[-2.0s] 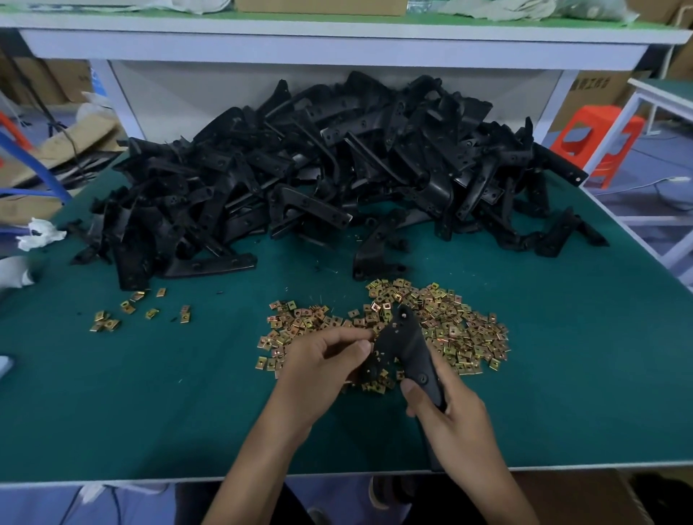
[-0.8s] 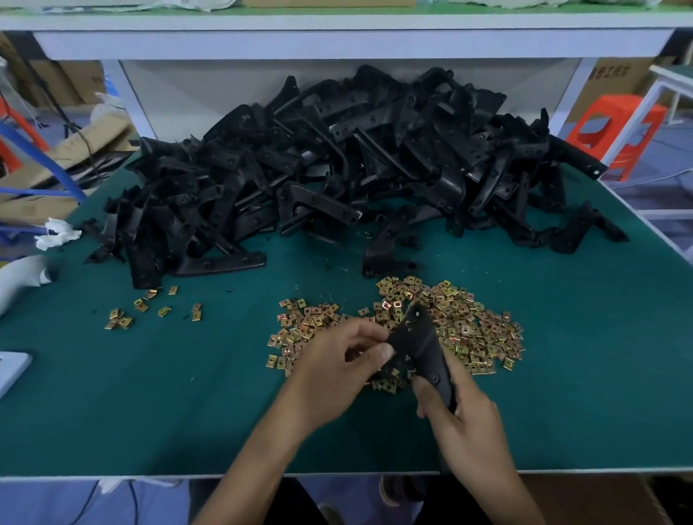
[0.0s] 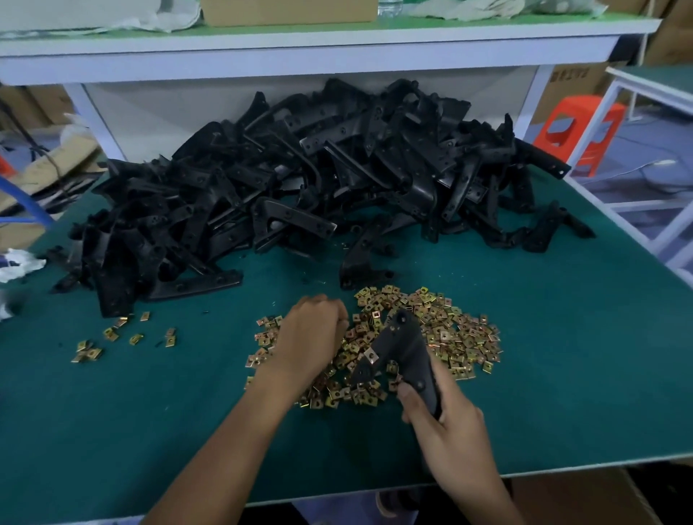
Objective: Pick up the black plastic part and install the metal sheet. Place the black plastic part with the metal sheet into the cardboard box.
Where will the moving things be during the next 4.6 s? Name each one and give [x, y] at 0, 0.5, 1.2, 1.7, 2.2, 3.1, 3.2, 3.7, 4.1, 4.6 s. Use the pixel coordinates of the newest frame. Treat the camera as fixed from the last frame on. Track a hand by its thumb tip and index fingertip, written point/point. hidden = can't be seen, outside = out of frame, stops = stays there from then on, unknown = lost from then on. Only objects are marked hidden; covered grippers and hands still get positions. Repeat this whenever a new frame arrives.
black angled plastic part: [407, 352] [408, 353] [406, 353] [405, 355] [408, 356] [537, 439] [588, 499] hidden hidden hidden
black angled plastic part: [361, 264] [361, 264] [361, 264] [361, 264] [361, 264] [361, 264] [361, 264] [361, 264] [361, 264] [384, 233]
small brass metal clip: [370, 355] [371, 357] [370, 357] hidden hidden [510, 398] [569, 450] hidden hidden hidden
small brass metal clip: hidden [359, 321] [368, 313] [377, 317] [391, 326] [559, 398] [627, 465] hidden hidden hidden
left hand: [345, 317]/[345, 321] [354, 322]/[362, 312] [367, 319]/[379, 304] [372, 319]/[381, 314] [390, 327]/[397, 326] [544, 427]/[523, 408] [603, 493]/[577, 453] outside/[677, 506] [368, 292]/[362, 275] [368, 252]/[369, 244]
right hand: [400, 390]/[412, 346] [400, 388]/[408, 346] [400, 390]/[407, 347] [399, 388]/[408, 343] [401, 388]/[406, 345] [512, 491]/[507, 480] outside outside [460, 393]/[455, 385] [448, 378]/[452, 361]

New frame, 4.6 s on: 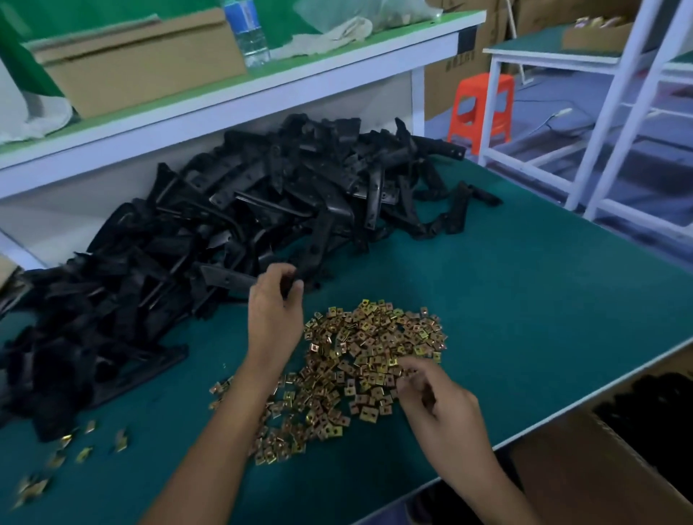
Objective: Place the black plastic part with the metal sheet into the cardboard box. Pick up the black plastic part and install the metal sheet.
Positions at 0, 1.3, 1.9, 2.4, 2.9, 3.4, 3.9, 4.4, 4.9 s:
black angled plastic part: [305, 263] [388, 373] [365, 386] [358, 390] [354, 390] [349, 391] [346, 396] [346, 399] [356, 396]
small brass metal clip: hidden [307, 351] [286, 346] [290, 355] [306, 355] [309, 363] [319, 380] [312, 391] [321, 394]
left hand: [295, 286]/[294, 279] [306, 347]/[304, 352] [281, 345]/[286, 338] [293, 361]/[308, 351] [302, 359]/[313, 341] [310, 368]/[315, 355] [313, 379]/[323, 370] [307, 385]/[318, 378] [328, 402]/[323, 371]
right hand: [395, 383]/[393, 366] [375, 403]/[390, 374] [356, 420]/[374, 384] [358, 420]/[374, 387] [358, 422]/[373, 389] [358, 425]/[373, 393] [360, 433]/[371, 394] stops

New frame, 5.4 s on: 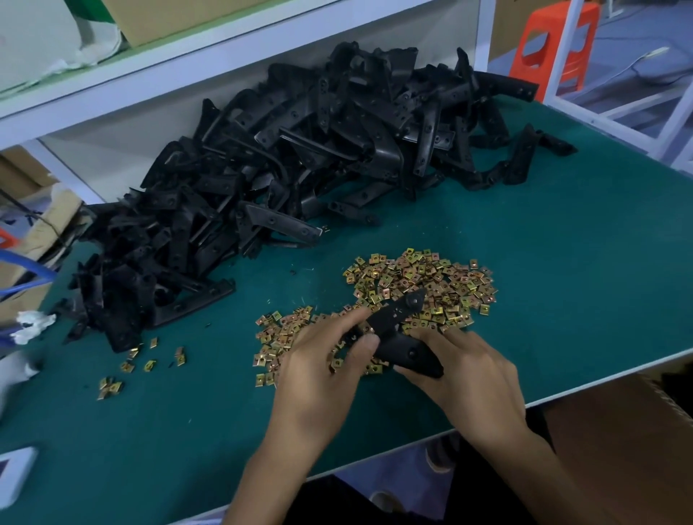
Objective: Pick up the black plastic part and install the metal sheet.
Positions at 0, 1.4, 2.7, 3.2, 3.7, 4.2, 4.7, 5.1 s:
small brass metal clip: hidden [303, 286] [396, 300] [392, 300] [390, 300] [388, 292] [391, 291] [393, 303]
left hand: [372, 334]/[364, 304] [302, 288]/[307, 282] [389, 299]/[398, 297] [412, 327]/[402, 290] [410, 319]/[398, 289] [375, 290]/[388, 284] [384, 290]/[394, 284] [411, 323]/[409, 286]

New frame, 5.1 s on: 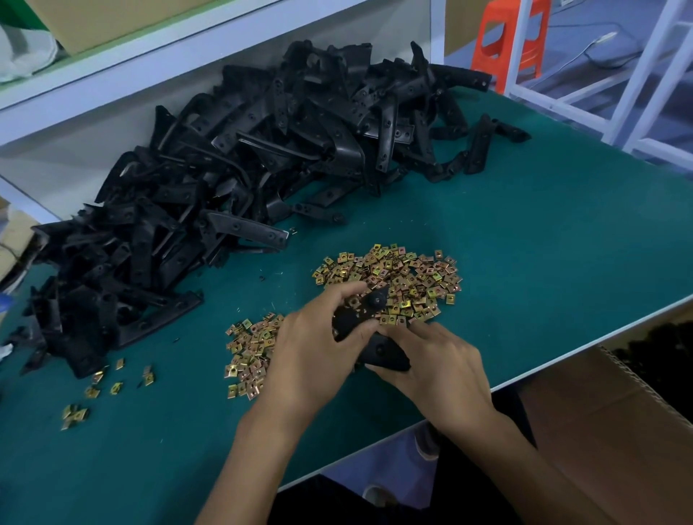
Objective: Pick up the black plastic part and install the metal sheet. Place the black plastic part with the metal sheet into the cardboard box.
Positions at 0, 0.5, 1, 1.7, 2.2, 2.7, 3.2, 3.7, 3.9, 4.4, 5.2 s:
black angled plastic part: [370, 338] [370, 337] [369, 334] [441, 340] outside hidden hidden hidden hidden hidden hidden
black angled plastic part: [240, 227] [240, 227] [240, 227] [240, 227] [240, 227] [240, 227] [241, 227] [226, 229] [181, 180] [279, 213] [361, 284]
small brass metal clip: hidden hidden [338, 321] [412, 307] hidden hidden hidden hidden hidden hidden hidden
small brass metal clip: [356, 302] [358, 306] [368, 300] [452, 303] hidden hidden hidden hidden hidden hidden hidden
left hand: [375, 320]/[370, 283] [373, 320]/[358, 291] [345, 333]/[326, 321] [402, 334]/[398, 300] [537, 388]/[560, 358] [339, 305]/[344, 294] [278, 244]/[259, 245] [215, 222]/[203, 214] [147, 181]/[146, 177] [304, 346]/[301, 315] [315, 378]/[306, 360]
right hand: [371, 370]/[385, 338] [371, 371]/[385, 338] [369, 363]/[386, 330] [445, 380]/[462, 338] outside [437, 345]/[432, 336] [410, 360]/[406, 346] [412, 357]/[407, 347] [410, 361]/[404, 349] [411, 324]/[387, 339] [378, 336]/[388, 303]

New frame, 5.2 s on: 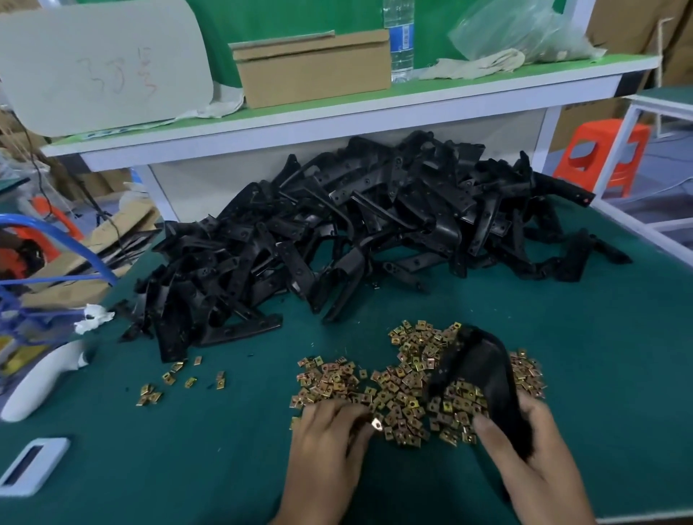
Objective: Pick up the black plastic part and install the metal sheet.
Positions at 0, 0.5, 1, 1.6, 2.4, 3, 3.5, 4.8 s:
black angled plastic part: [487, 368] [474, 398] [429, 392] [418, 392] [398, 427] [408, 414] [412, 428] [411, 422]
small brass metal clip: hidden hidden hidden hidden hidden [364, 380] [371, 404] [377, 415]
left hand: [376, 439]/[371, 417] [374, 389]/[369, 390] [334, 376]/[341, 377] [360, 402]/[357, 406] [342, 389]/[341, 375] [356, 381]/[367, 371] [365, 404]/[375, 390] [392, 425]/[376, 405]
right hand: [476, 421]/[487, 390] [451, 446]/[473, 401] [433, 435]/[452, 386] [432, 430]/[453, 391] [413, 450]/[421, 397] [412, 443]/[426, 403] [425, 426]/[424, 416] [416, 449]/[427, 406]

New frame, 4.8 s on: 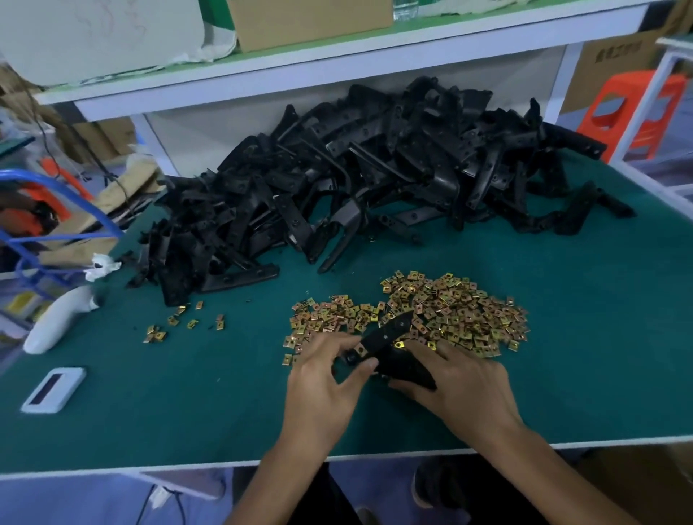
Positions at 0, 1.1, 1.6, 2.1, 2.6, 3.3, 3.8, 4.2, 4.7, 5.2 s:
black angled plastic part: [387, 350] [387, 344] [386, 345] [384, 347] [383, 348] [383, 354] [390, 342] [404, 345] [393, 342] [392, 343]
small brass metal clip: [361, 350] [363, 339] [363, 341] [362, 341] [360, 344] [359, 350] [367, 335] hidden hidden hidden
small brass metal clip: hidden hidden [351, 280] [351, 293] [382, 310] [387, 319] [396, 307] [397, 310] [389, 302] [391, 302]
left hand: [374, 358]/[361, 342] [373, 307]/[377, 303] [345, 274]/[356, 276] [346, 295]/[350, 289] [378, 311]/[380, 298] [388, 319]/[396, 303] [395, 308]/[399, 302] [415, 330]/[402, 302] [383, 305]/[388, 301] [384, 300]/[391, 296]

